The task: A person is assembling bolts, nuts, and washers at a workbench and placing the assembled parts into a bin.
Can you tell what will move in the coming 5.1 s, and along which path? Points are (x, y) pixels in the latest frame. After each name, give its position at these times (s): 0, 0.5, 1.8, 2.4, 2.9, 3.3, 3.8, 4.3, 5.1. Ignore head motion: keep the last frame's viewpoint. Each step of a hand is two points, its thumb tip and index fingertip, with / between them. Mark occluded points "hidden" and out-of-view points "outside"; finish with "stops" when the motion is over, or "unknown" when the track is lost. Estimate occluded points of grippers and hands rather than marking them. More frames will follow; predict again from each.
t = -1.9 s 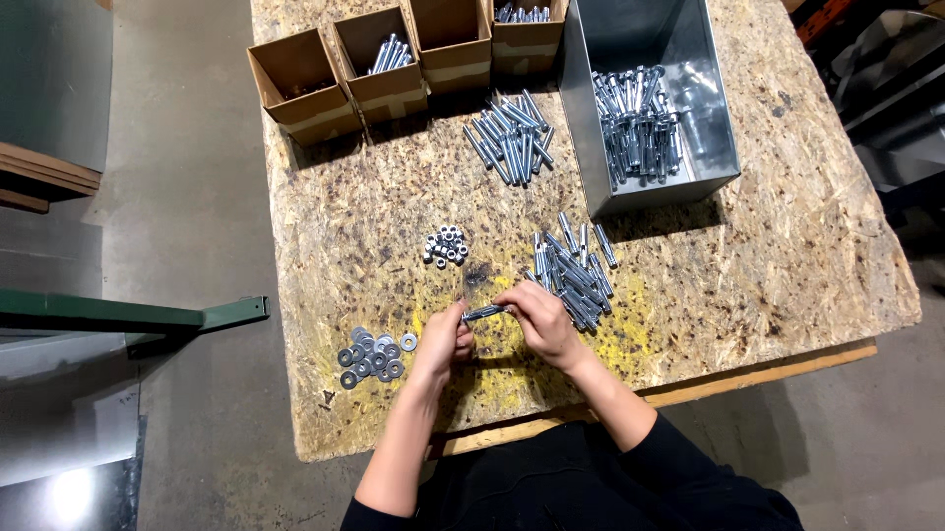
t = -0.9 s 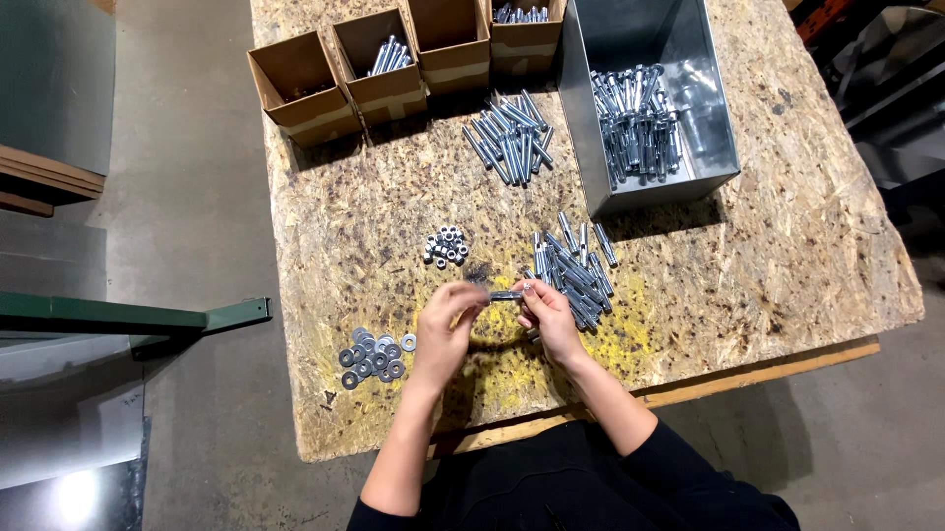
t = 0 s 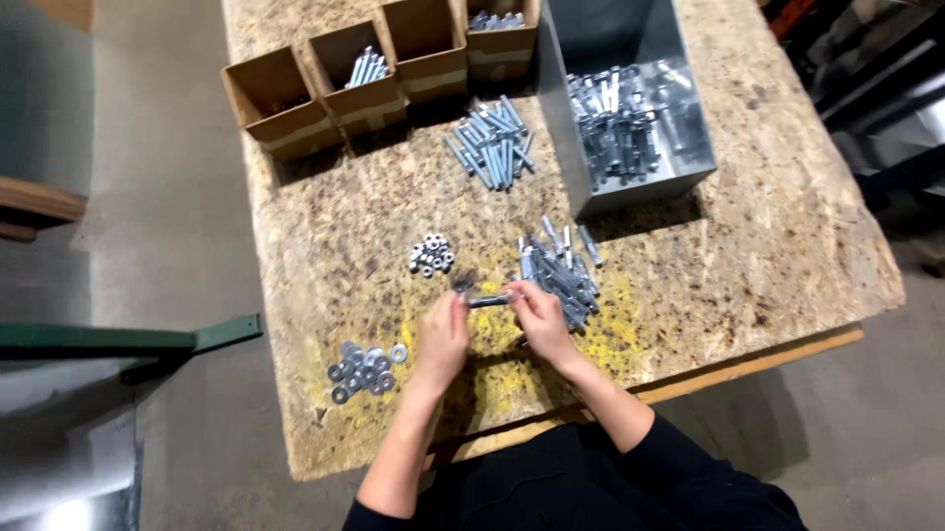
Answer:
steel bolt with sleeve, washer and nut: (487, 301) (563, 218) (594, 91) hidden hidden hidden hidden hidden hidden
steel bolt: hidden hidden hidden hidden hidden hidden (512, 147) (483, 265) (431, 297)
metal sleeve: hidden hidden hidden (587, 244) (587, 244) (588, 251) (589, 246) (536, 256) (434, 300)
left hand: (462, 301)/(472, 315) (485, 271)/(501, 265) (440, 302)/(446, 300) (467, 280)/(475, 278) (495, 194)/(493, 180) (510, 167)/(529, 153) (516, 156)/(520, 144) (483, 271)/(492, 251) (418, 279)/(434, 275)
right hand: (508, 296)/(497, 295) (567, 241)/(558, 240) (587, 100)/(592, 97) (605, 242)/(607, 237) (590, 254)/(597, 253) (590, 271)/(592, 268) (589, 268)/(588, 266) (558, 254)/(552, 240) (468, 295)/(464, 265)

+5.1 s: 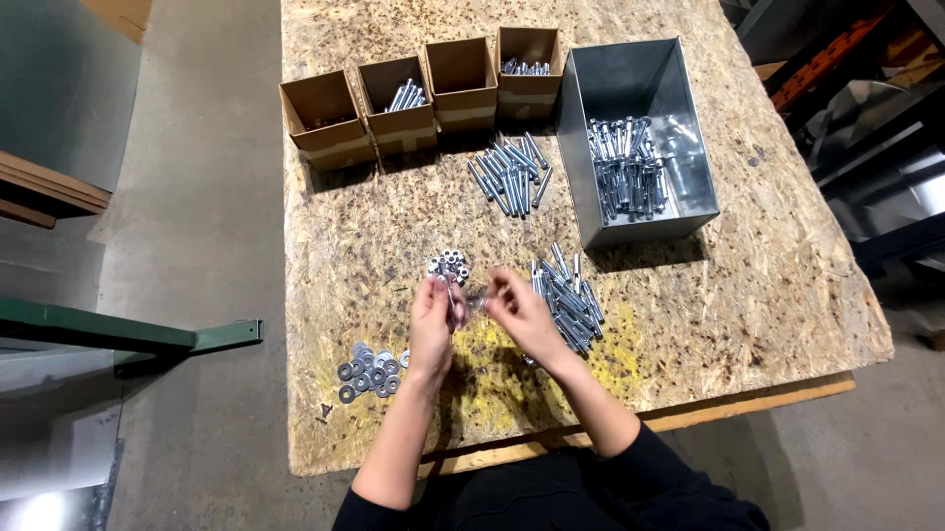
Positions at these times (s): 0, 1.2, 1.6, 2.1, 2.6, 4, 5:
steel bolt: (450, 299) (473, 321) (464, 342) (477, 327) (483, 325) (489, 323) (492, 327)
metal sleeve: (452, 304) (476, 324) (468, 345) (479, 329) (484, 327) (491, 325) (492, 329)
flat washer: hidden (408, 357) (435, 326) (465, 312) (471, 310) stops
hex nut: hidden hidden hidden hidden (429, 281) (474, 311) (472, 312)
left hand: (440, 281)/(455, 279) (413, 365)/(403, 357) (432, 333)/(431, 324) (436, 295)/(433, 285) (433, 284)/(427, 283) (472, 316)/(480, 315) (479, 303)/(472, 314)
right hand: (484, 301)/(482, 274) (489, 342)/(479, 333) (484, 362)/(473, 357) (493, 348)/(484, 340) (498, 347)/(489, 339) (507, 341)/(496, 328) (506, 344)/(495, 339)

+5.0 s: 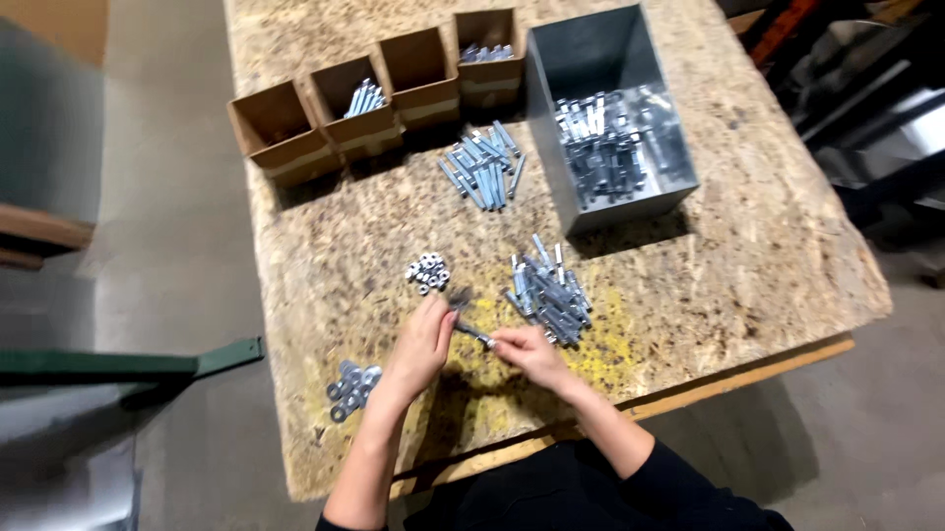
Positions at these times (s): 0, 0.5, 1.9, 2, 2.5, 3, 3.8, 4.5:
steel bolt: (474, 333) (533, 232) hidden hidden hidden hidden hidden hidden
metal sleeve: (475, 335) (536, 236) hidden hidden hidden hidden hidden hidden
flat washer: (456, 323) (527, 221) hidden hidden hidden hidden hidden hidden
hex nut: (452, 320) (525, 217) hidden hidden hidden hidden hidden hidden
steel bolt: (517, 176) (517, 176) (517, 176) (517, 176) (513, 180) (574, 282) (512, 335) (453, 359)
metal sleeve: hidden hidden hidden hidden hidden (532, 341) (480, 333) (421, 364)
left hand: (456, 313)/(451, 323) (486, 256)/(492, 237) (452, 302)/(457, 303) (449, 302)/(456, 301) (444, 317)/(451, 313) (527, 357)/(515, 343) (468, 350)/(466, 342) (404, 380)/(404, 367)
right hand: (492, 348)/(480, 344) (534, 260)/(532, 245) (552, 147)/(548, 154) (527, 158)/(519, 155) (516, 189)/(530, 167) (556, 292)/(561, 264) (532, 353)/(527, 336) (483, 366)/(470, 356)

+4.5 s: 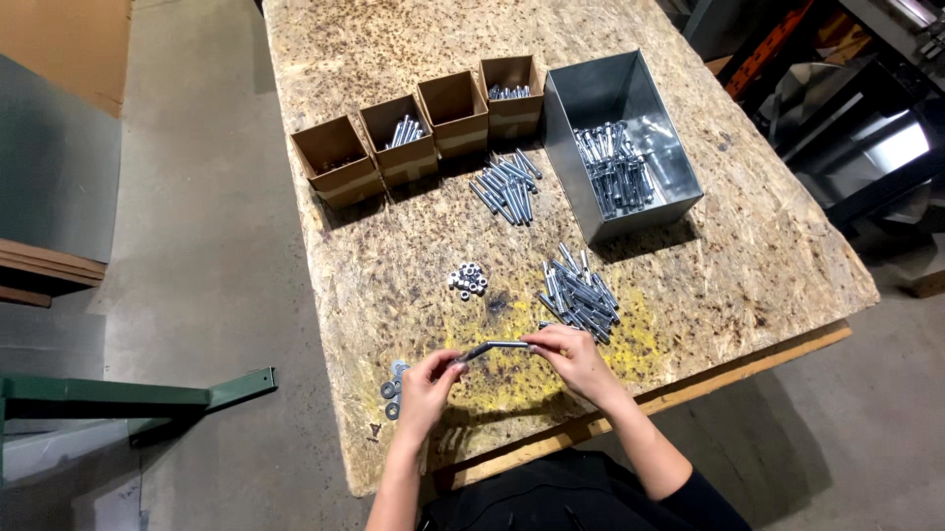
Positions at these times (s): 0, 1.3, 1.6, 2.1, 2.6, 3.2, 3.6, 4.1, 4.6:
steel bolt: (508, 344) (498, 345) (502, 333) (496, 335) (504, 316) (560, 322) (536, 343) (517, 337) (516, 331)
metal sleeve: (475, 353) (503, 347) (507, 335) (501, 337) (508, 320) (562, 325) (539, 344) (519, 339) (519, 332)
flat washer: hidden hidden hidden (431, 385) (503, 349) (506, 350) (500, 335) (506, 332) (509, 326)
left hand: (461, 367)/(460, 356) (427, 376)/(423, 361) (435, 386)/(425, 370) (430, 370)/(427, 369) (452, 347)/(450, 344) (507, 360)/(498, 348) (504, 341)/(502, 331) (505, 342)/(509, 324) (472, 297)/(459, 294)
right hand: (534, 348)/(523, 340) (516, 353)/(509, 352) (523, 342)/(515, 343) (516, 344)/(507, 343) (520, 329)/(514, 329) (564, 332)/(557, 332) (553, 356)/(545, 355) (521, 348)/(511, 349) (532, 341)/(525, 342)

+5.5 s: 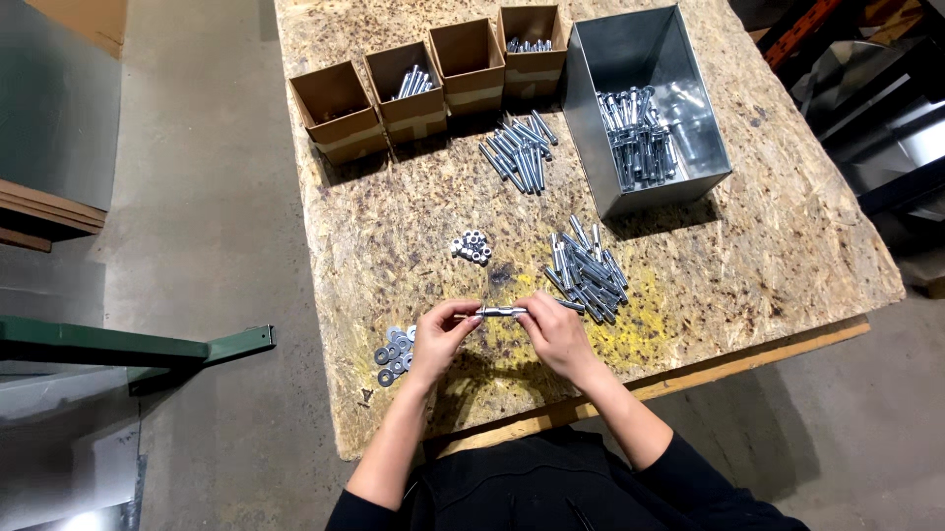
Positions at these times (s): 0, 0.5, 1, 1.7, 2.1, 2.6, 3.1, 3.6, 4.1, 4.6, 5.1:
steel bolt: (499, 311) (498, 316) (499, 322) (504, 316) (519, 308) (539, 257) (666, 90) (643, 92) hidden hidden hidden
metal sleeve: (501, 311) (500, 316) (502, 323) (506, 316) (521, 310) (543, 259) hidden hidden hidden hidden hidden
flat washer: (484, 311) (484, 313) (489, 316) hidden hidden (536, 253) hidden hidden hidden hidden hidden
hex nut: (478, 311) (479, 312) (485, 314) (492, 311) (505, 303) (531, 252) hidden hidden hidden hidden hidden
metal sleeve: (571, 305) (571, 305) (571, 305) (571, 305) (571, 305) (571, 305) (571, 305) (571, 305) (571, 305) (558, 303) (526, 308)
left hand: (483, 318)/(480, 305) (480, 320)/(481, 302) (485, 318)/(488, 303) (495, 315)/(484, 328) (510, 303)/(495, 317) (512, 267)/(507, 275) (454, 307)/(456, 307) (463, 308)/(465, 314) (488, 293)/(488, 299) (493, 313)/(496, 319) (514, 326)/(511, 302)
right hand: (518, 315)/(514, 310) (516, 320)/(509, 327) (511, 326)/(498, 324) (518, 318)/(507, 315) (531, 309)/(524, 322) (542, 281)/(532, 275) (654, 101)/(655, 109) (631, 95)/(651, 99) (622, 140)/(617, 138) (568, 316)/(572, 306) (539, 319)/(546, 312)

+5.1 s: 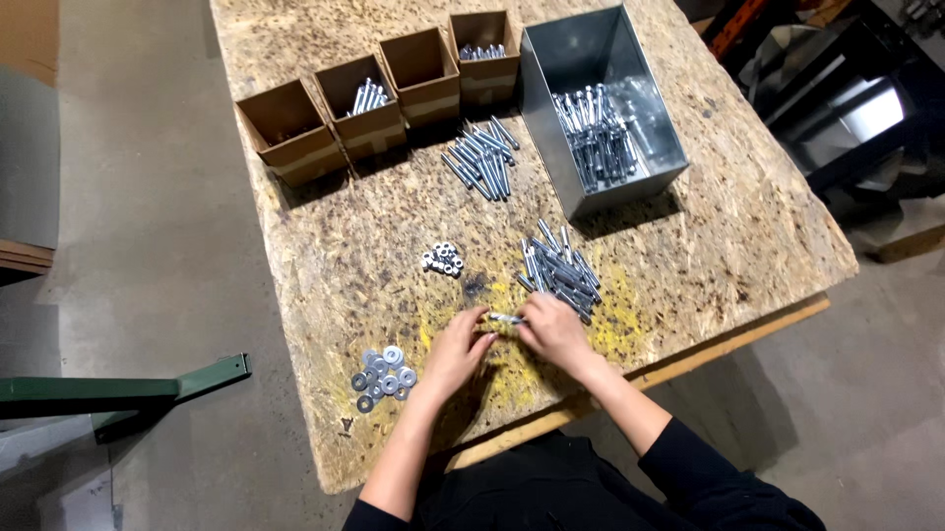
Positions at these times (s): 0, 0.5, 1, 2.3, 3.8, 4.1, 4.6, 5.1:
metal sleeve: (503, 317) (425, 311) (413, 321) (419, 332) (459, 339) (490, 329) (473, 344) (462, 345)
pile of steel bolts: (481, 158) (481, 158) (470, 152) (478, 209) (479, 221) stops
steel bolt: hidden hidden hidden hidden (466, 339) (485, 327) (468, 343) (458, 342)
flat washer: hidden hidden hidden hidden hidden hidden (391, 345) (444, 336)
left hand: (493, 338)/(489, 313) (411, 320)/(415, 314) (401, 329)/(405, 322) (408, 343)/(411, 332) (465, 344)/(464, 324) (398, 367)/(382, 350) (397, 351)/(391, 352) (439, 347)/(440, 336)
right hand: (518, 326)/(524, 319) (478, 170)/(496, 140) (444, 168)/(460, 132) (451, 230)/(458, 219) (477, 349)/(469, 337) (500, 340)/(489, 333) (486, 353)/(475, 346) (474, 356)/(464, 347)

